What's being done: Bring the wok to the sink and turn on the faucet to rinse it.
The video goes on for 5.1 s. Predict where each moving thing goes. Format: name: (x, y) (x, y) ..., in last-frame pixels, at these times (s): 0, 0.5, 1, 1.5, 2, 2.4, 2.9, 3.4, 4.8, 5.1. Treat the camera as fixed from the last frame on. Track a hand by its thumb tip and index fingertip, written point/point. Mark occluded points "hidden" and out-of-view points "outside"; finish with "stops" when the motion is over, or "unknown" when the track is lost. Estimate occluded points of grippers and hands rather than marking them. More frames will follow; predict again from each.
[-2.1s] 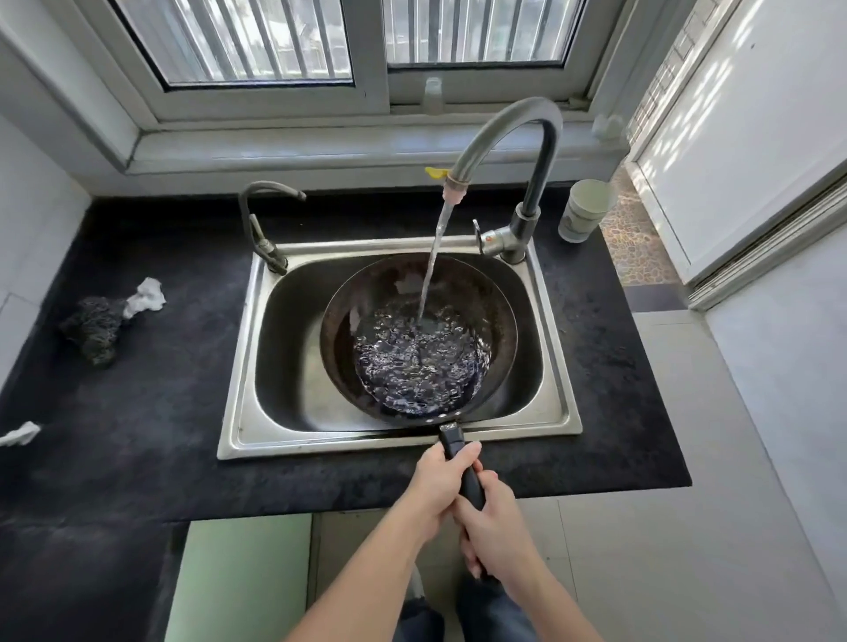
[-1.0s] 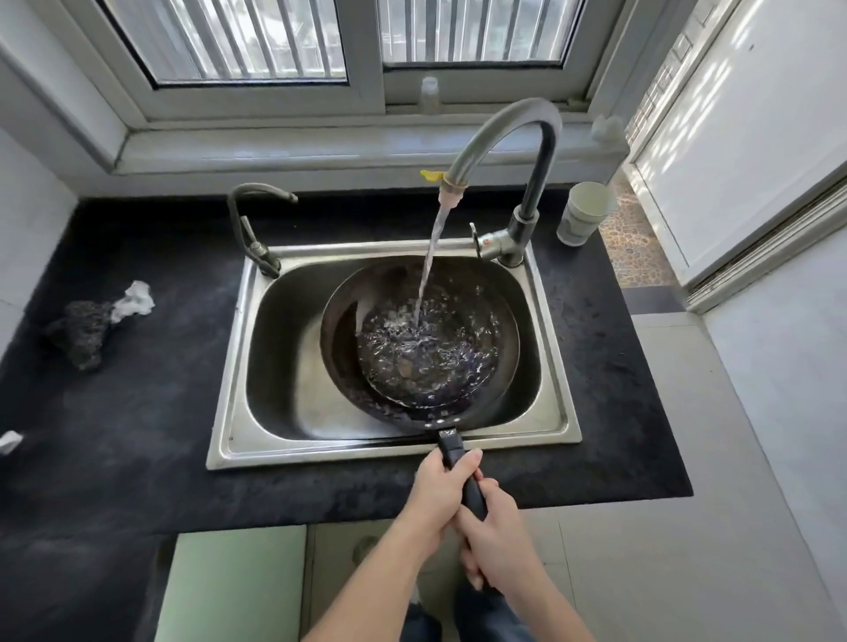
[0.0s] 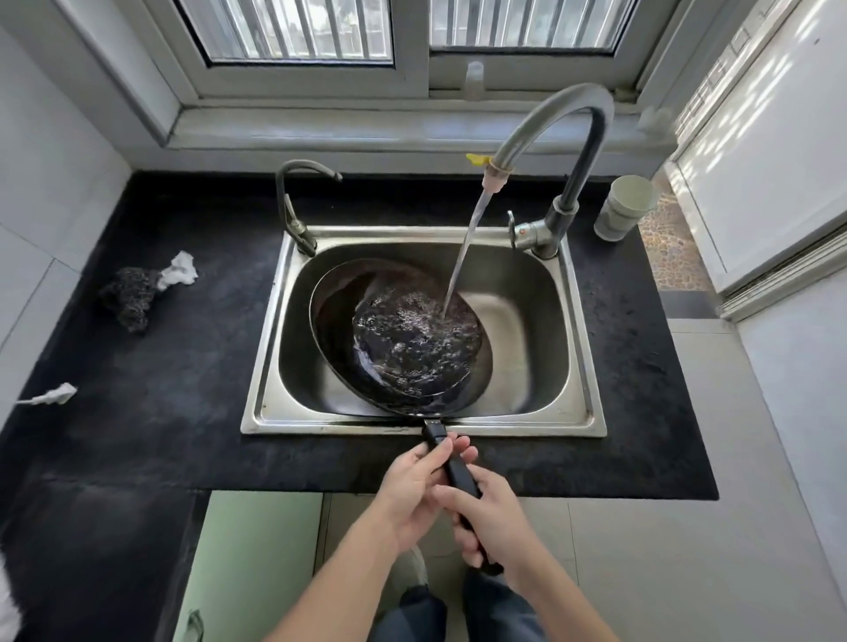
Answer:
dark wok with black handle: (401, 338) (404, 338) (377, 336) (355, 333) (381, 315) (383, 327) (391, 347) (443, 328) (467, 300) (427, 298)
left hand: (451, 444)/(462, 443) (456, 436)/(465, 442) (423, 431)/(450, 430) (418, 432)/(434, 429) (446, 423)/(451, 422) (450, 424)/(444, 415) (448, 426)/(453, 442) (486, 413)/(489, 422) (502, 357)/(507, 379) (466, 351)/(479, 366)
right hand: (433, 492)/(436, 496) (438, 483)/(444, 491) (423, 485)/(423, 479) (415, 496)/(424, 490) (445, 468)/(452, 441) (431, 478)/(436, 455) (429, 493)/(427, 492) (457, 465)/(461, 482) (470, 412)/(473, 412) (444, 405)/(446, 404)

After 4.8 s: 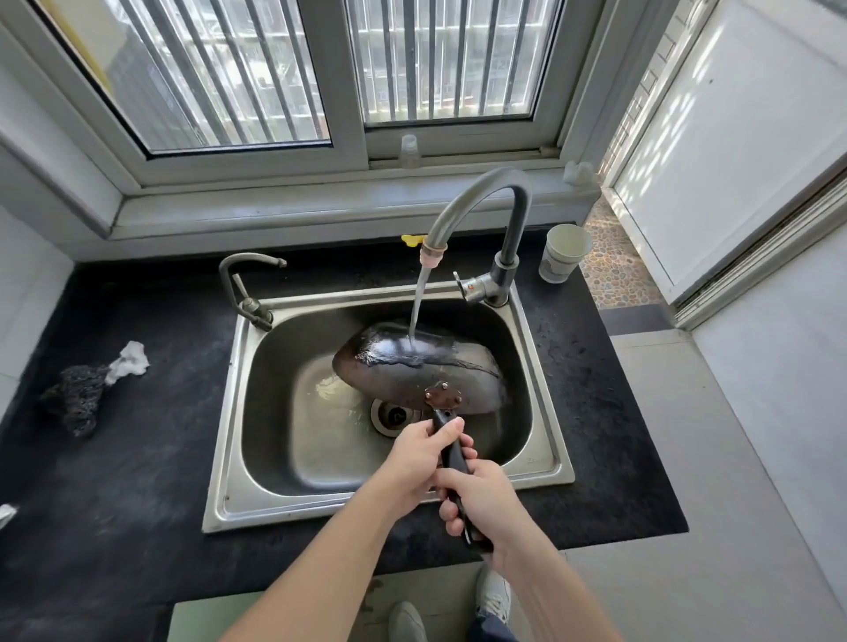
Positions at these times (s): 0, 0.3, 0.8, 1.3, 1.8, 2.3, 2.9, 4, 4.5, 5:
dark wok with black handle: (420, 369) (379, 374) (366, 405) (416, 396) (420, 381) (432, 364) (395, 383) (413, 383) (359, 423) (336, 437)
left hand: (460, 422)/(468, 444) (423, 421)/(439, 434) (433, 478)/(438, 473) (487, 494)/(481, 491) (485, 453)/(478, 460) (496, 438)/(488, 449) (451, 458)/(448, 460) (466, 458)/(470, 459) (420, 489)/(428, 491) (407, 511)/(433, 507)
right hand: (433, 486)/(436, 485) (406, 484)/(408, 481) (431, 534)/(433, 534) (469, 552)/(471, 552) (451, 503)/(462, 510) (462, 480)/(470, 481) (418, 507)/(421, 508) (451, 501)/(455, 507) (404, 545)/(408, 545) (387, 586)/(393, 588)

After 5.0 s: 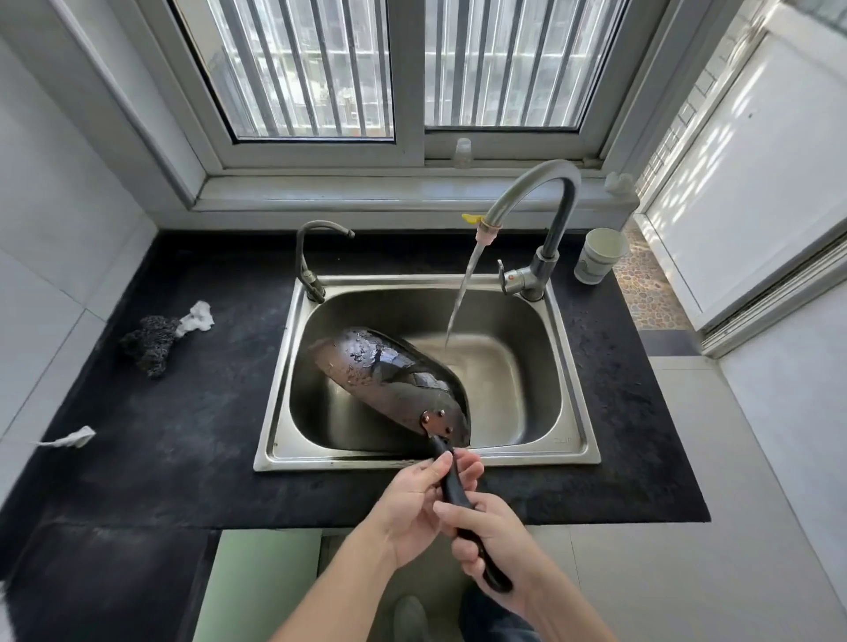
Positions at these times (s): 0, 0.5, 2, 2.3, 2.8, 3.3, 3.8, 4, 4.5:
dark wok with black handle: (392, 384) (383, 375) (440, 371) (440, 369) (425, 372) (403, 350) (411, 356) stops
left hand: (450, 457)/(473, 458) (461, 433)/(470, 441) (497, 462)/(497, 469) (497, 468)/(497, 473) (502, 491)/(498, 491) (490, 462)/(473, 454) (467, 468)/(459, 467) stops
right hand: (431, 514)/(437, 518) (461, 470)/(469, 460) (473, 497)/(479, 477) (473, 504)/(480, 481) (474, 522)/(478, 502) (461, 501)/(463, 477) (496, 377)/(499, 364) (500, 323)/(505, 275) (509, 306)/(504, 257)

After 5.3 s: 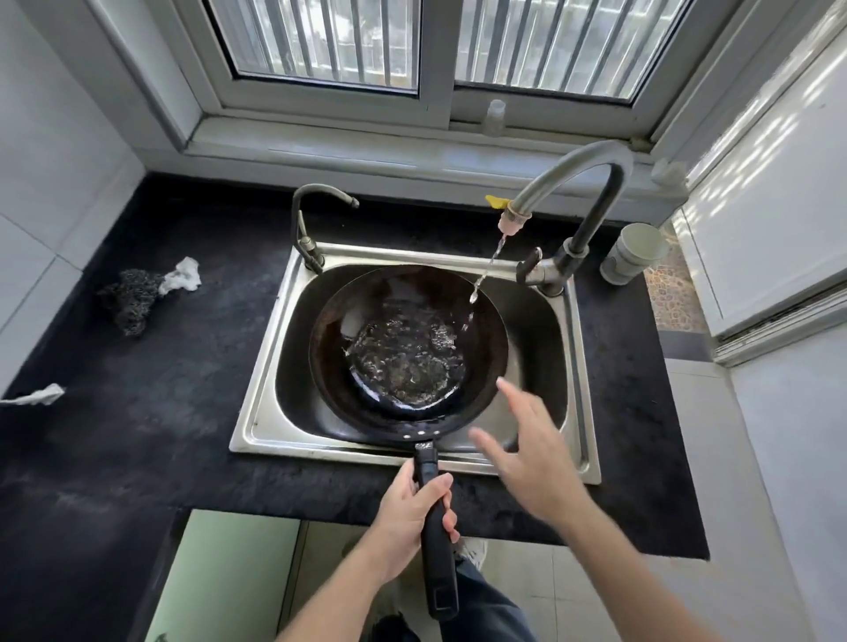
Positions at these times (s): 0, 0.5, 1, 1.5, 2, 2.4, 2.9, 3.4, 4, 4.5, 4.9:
dark wok with black handle: (409, 353) (408, 361) (404, 364) (415, 379) (438, 376) (437, 364) (389, 375) (422, 354) (431, 365) (414, 357) (374, 356)
left hand: (453, 482)/(444, 473) (454, 484)/(441, 481) (456, 491)/(445, 486) (474, 515)/(468, 514) (482, 512)/(477, 512) (486, 490)/(480, 494) (455, 505)/(450, 508) (482, 474)/(478, 477) (494, 492)/(490, 494) (477, 479)/(470, 482) (437, 490)/(421, 487)
right hand: (470, 434)/(495, 384) (410, 565)/(407, 549) (428, 554)/(426, 559) (429, 578)/(435, 572) (445, 568)/(445, 525) (451, 538)/(455, 514) (420, 567)/(418, 551) (458, 533)/(454, 518) (462, 548)/(462, 534) (449, 539)/(444, 507) (397, 557)/(396, 534)

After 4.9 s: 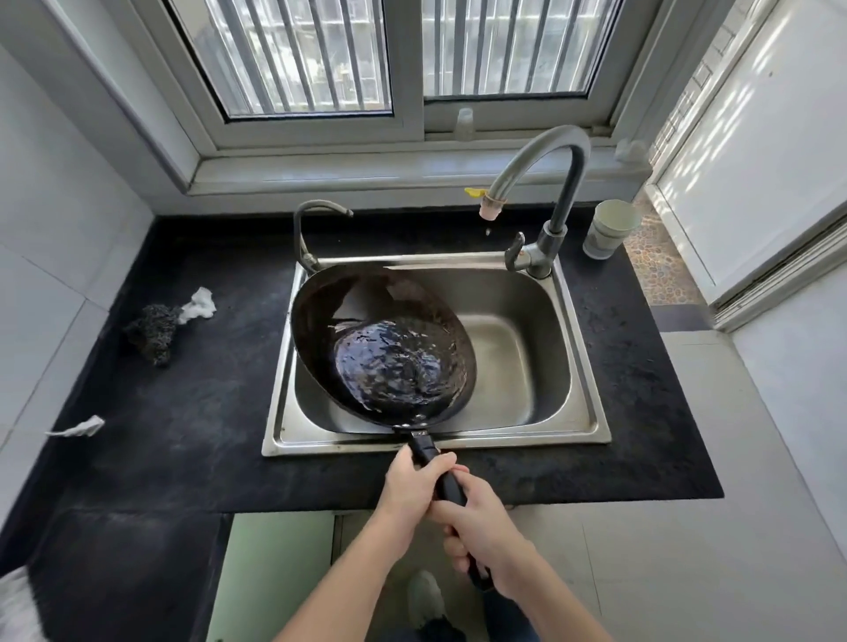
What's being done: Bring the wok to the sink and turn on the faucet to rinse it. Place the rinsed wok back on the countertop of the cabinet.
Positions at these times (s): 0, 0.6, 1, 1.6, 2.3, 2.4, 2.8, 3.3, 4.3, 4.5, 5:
dark wok with black handle: (384, 345) (404, 336) (420, 340) (423, 341) (431, 350) (435, 356) (423, 399) (296, 516) outside hidden hidden
left hand: (457, 457)/(443, 461) (489, 440)/(466, 445) (501, 434)/(481, 444) (509, 432)/(481, 442) (536, 448)/(526, 443) (541, 449)/(534, 446) (532, 489)/(529, 503) (450, 605)/(451, 623) outside outside outside
right hand: (429, 519)/(425, 501) (467, 491)/(465, 480) (490, 487)/(506, 475) (503, 484)/(518, 475) (541, 506)/(526, 492) (545, 508)/(532, 497) (543, 566)/(532, 559) outside outside outside outside

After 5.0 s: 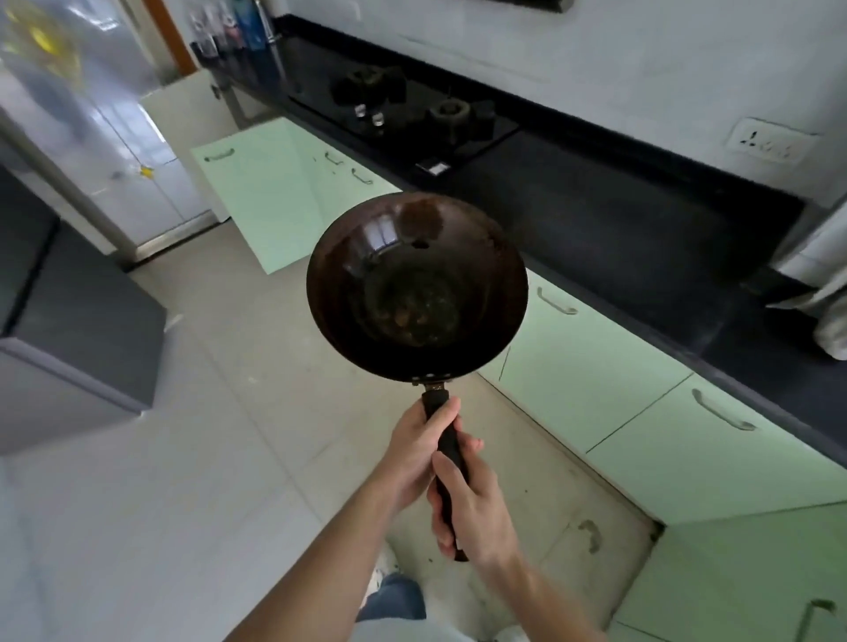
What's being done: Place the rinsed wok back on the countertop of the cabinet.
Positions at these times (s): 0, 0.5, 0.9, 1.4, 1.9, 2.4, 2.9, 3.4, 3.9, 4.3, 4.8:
dark wok with black handle: (417, 287) (232, 240) (166, 215) (149, 152) (130, 129) (73, 110) (55, 93) (74, 61) (116, 46) (161, 39) (209, 30)
left hand: (462, 403)/(457, 419) (297, 339)/(296, 346) (239, 299)/(238, 304) (221, 216)/(221, 219) (199, 178)/(203, 182) (132, 151)/(135, 155) (101, 129)/(104, 134) (112, 96)/(114, 101) (140, 78)/(139, 82) (167, 70)/(167, 75) (203, 64)/(202, 70)
right hand: (439, 461)/(432, 480) (277, 386)/(270, 397) (223, 339)/(218, 352) (212, 242)/(212, 251) (196, 202)/(195, 207) (131, 175)/(132, 181) (99, 149)/(100, 156) (103, 107)/(102, 114) (128, 88)/(129, 95) (153, 78)/(153, 85) (184, 65)/(178, 70)

